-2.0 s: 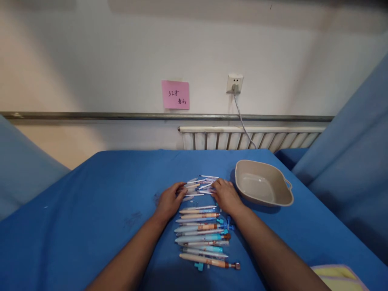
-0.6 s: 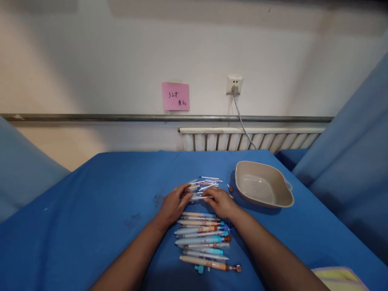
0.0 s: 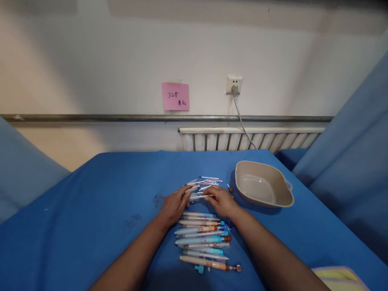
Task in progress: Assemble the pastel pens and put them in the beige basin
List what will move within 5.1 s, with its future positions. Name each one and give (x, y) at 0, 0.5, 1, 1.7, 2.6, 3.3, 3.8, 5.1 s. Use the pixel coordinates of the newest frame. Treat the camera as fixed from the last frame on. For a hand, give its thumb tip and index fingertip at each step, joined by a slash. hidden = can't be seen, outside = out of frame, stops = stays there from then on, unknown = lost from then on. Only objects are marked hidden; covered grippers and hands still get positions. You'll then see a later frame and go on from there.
peach and blue pen: (199, 214) (199, 214) (199, 214) (199, 214) (199, 199) (196, 198) (195, 196) (177, 187)
left hand: (189, 194)/(193, 187) (183, 189)/(185, 183) (175, 185)/(176, 179) (191, 199)/(194, 194) (192, 199)/(194, 196) (193, 199)/(194, 187) (186, 192)/(191, 188) (169, 182)/(170, 178)
right hand: (206, 198)/(203, 197) (209, 194)/(206, 193) (216, 194)/(212, 193) (219, 188)/(216, 185) (208, 201)/(204, 199) (207, 198)/(204, 197) (208, 195)/(206, 195) (208, 203)/(207, 203)

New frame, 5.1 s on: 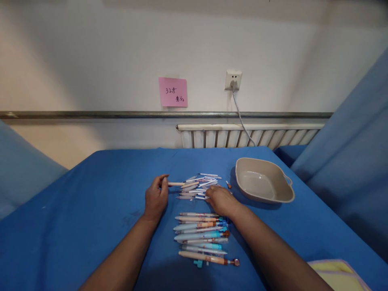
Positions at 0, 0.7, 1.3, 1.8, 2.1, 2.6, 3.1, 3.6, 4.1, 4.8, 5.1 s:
slim pale pink pen: (198, 214) (196, 205) (199, 198) (199, 197) (191, 195) (189, 195) (187, 197) hidden hidden hidden hidden
peach and orange pen: (196, 218) (193, 210) (191, 213) (191, 213) (191, 213) (191, 213) (191, 213) (191, 213) (192, 210) (195, 209) (201, 212)
left hand: (167, 179)/(169, 175) (188, 192)/(190, 187) (192, 194)/(195, 192) (194, 198)/(196, 185) (182, 187)/(185, 184) (183, 188)/(186, 185) (181, 191)/(184, 189) (192, 198)/(194, 192) (191, 197)/(193, 192) (184, 206)/(187, 199) (194, 216)/(198, 210)
right hand: (208, 200)/(206, 199) (204, 212)/(200, 211) (205, 200)/(204, 199) (205, 199)/(204, 198) (210, 194)/(209, 194) (214, 201)/(213, 200) (210, 201)/(209, 201) (206, 210)/(205, 206) (204, 205)/(203, 199) (206, 211)/(203, 209) (210, 214)/(203, 213)

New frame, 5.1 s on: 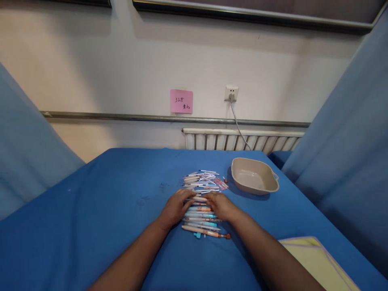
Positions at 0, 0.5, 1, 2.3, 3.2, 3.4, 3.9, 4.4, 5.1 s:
light blue pen: (198, 201) (198, 201) (198, 201) (198, 201) (200, 197) (201, 194) (200, 195) (199, 195) (196, 190)
left hand: (194, 201)/(197, 197) (194, 196)/(198, 190) (189, 190)/(192, 185) (189, 191)/(191, 190) (193, 197)/(195, 197) (193, 198)/(195, 195) (196, 199)/(200, 196) (193, 194)/(196, 187) (187, 190)/(188, 184)
right hand: (207, 201)/(201, 201) (208, 196)/(204, 195) (209, 195)/(206, 194) (214, 191)/(211, 188) (211, 201)/(207, 198) (212, 198)/(208, 196) (204, 198)/(201, 199) (207, 198)/(204, 197) (218, 189)/(216, 186)

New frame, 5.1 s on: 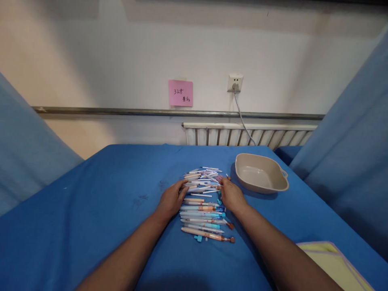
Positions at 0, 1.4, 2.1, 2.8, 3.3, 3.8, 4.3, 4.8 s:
peach pen with teal charm: (200, 204) (198, 201) (199, 195) (198, 195) (200, 194) (200, 193) (192, 187) hidden
blue pen with orange band: (199, 209) (199, 209) (199, 209) (199, 209) (199, 209) (200, 204) (198, 198) (201, 198)
left hand: (187, 188)/(189, 182) (194, 198)/(197, 198) (194, 197)/(195, 192) (191, 189)/(192, 183) (195, 197)/(196, 184) (193, 189)/(193, 199) (184, 183)/(185, 185) (193, 193)/(194, 189)
right hand: (221, 187)/(218, 184) (206, 203)/(203, 203) (212, 193)/(209, 194) (211, 193)/(208, 193) (211, 192)/(208, 193) (211, 192)/(208, 193) (217, 187)/(214, 187) (211, 195)/(209, 198)

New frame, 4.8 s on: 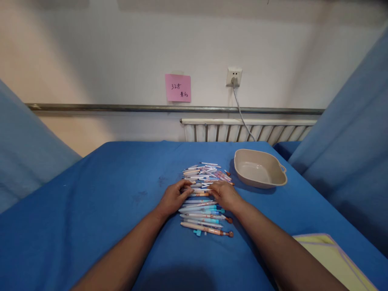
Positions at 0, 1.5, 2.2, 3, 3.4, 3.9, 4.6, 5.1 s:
pale blue patterned pen: (199, 203) (199, 203) (199, 203) (199, 203) (199, 197) (200, 192) (198, 192) (192, 196)
left hand: (192, 189)/(192, 185) (190, 188)/(191, 184) (193, 194)/(195, 191) (190, 192)/(191, 188) (192, 196)/(193, 195) (193, 194)/(195, 193) (190, 189)/(194, 186) (189, 190)/(191, 188)
right hand: (209, 191)/(207, 193) (207, 192)/(204, 193) (206, 192)/(208, 194) (211, 194)/(209, 190) (210, 203)/(205, 200) (208, 192)/(205, 192) (208, 193)/(205, 193) (213, 192)/(211, 189)

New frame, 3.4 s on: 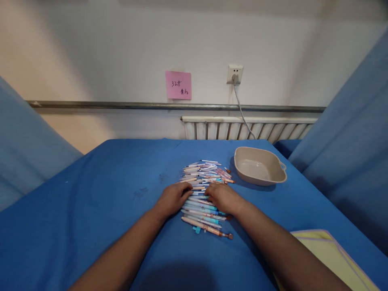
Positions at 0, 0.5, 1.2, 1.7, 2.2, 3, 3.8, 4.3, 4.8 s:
pale blue patterned pen: hidden (201, 200) (201, 200) (201, 200) (201, 200) (201, 200) (199, 193) (199, 191) (197, 191)
left hand: (192, 193)/(194, 192) (193, 191)/(195, 190) (191, 186)/(194, 182) (190, 186)/(192, 185) (187, 183)/(189, 178) (195, 188)/(197, 188) (195, 194)/(196, 188) (196, 193)/(197, 181) (189, 185)/(194, 181)
right hand: (210, 199)/(205, 197) (208, 188)/(205, 188) (208, 190)/(205, 190) (213, 189)/(211, 185) (209, 188)/(208, 189) (208, 191)/(206, 189) stops

